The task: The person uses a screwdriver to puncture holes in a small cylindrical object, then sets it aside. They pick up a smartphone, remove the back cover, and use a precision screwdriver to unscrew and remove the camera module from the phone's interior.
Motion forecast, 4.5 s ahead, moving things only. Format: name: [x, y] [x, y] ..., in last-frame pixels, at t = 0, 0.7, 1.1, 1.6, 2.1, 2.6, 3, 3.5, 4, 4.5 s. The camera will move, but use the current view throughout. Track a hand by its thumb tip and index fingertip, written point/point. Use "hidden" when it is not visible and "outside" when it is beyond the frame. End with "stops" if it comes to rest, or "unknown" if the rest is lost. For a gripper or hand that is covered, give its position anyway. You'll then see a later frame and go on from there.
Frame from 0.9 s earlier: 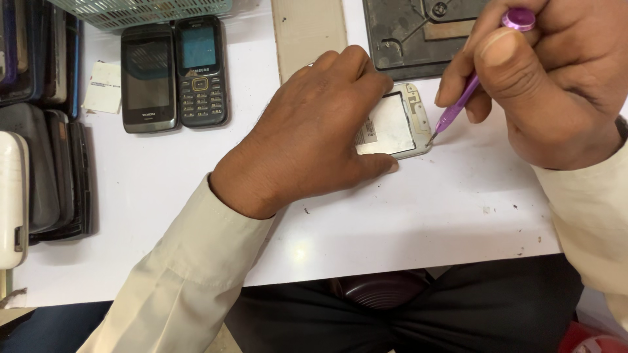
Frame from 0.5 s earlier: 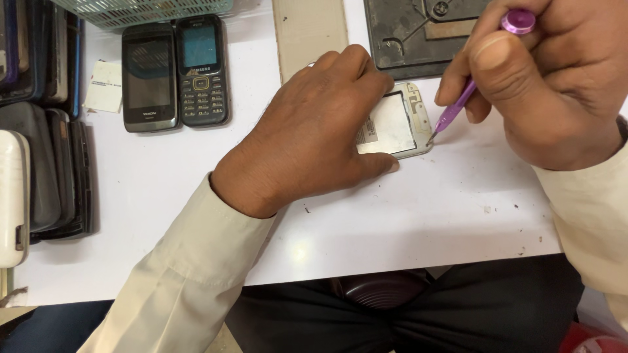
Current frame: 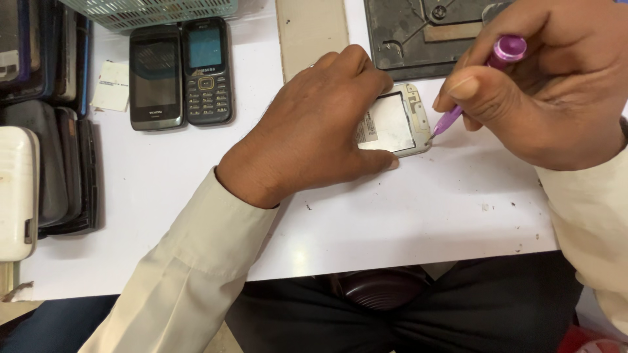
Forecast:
purple precision screwdriver: [473, 90] [462, 113] [459, 97] [465, 89] [465, 93] [460, 95] [453, 96] [452, 90] [448, 95] [459, 92]
left hand: [390, 170]/[388, 91] [390, 169]/[387, 89] [387, 169]/[386, 89] [388, 171]/[386, 91] [389, 169]/[387, 90] [389, 170]/[388, 91] [389, 169]/[387, 91] [388, 170]/[386, 92] [408, 168]/[422, 100] [398, 154]/[435, 74]
right hand: [456, 85]/[478, 67] [451, 134]/[451, 121] [455, 91]/[435, 99] [463, 74]/[463, 64] [462, 88]/[456, 84] [448, 101]/[447, 90] [466, 113]/[435, 99] [441, 96]/[438, 84] [444, 110]/[438, 91] [448, 107]/[449, 88]

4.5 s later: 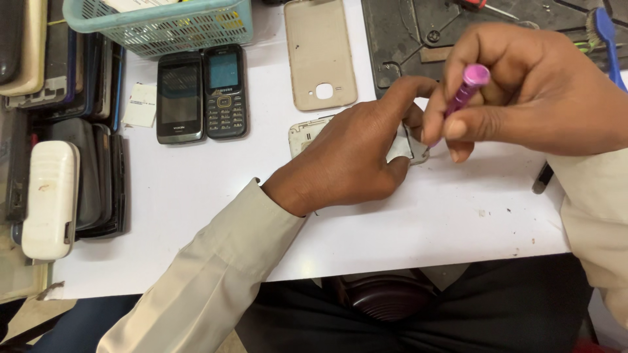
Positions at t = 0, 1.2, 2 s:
purple precision screwdriver: [454, 107] [437, 108] [448, 106]
left hand: [400, 164]/[432, 91] [402, 168]/[420, 133] [427, 168]/[430, 139]
right hand: [445, 120]/[445, 103] [465, 102]/[423, 104] [451, 113]/[419, 104]

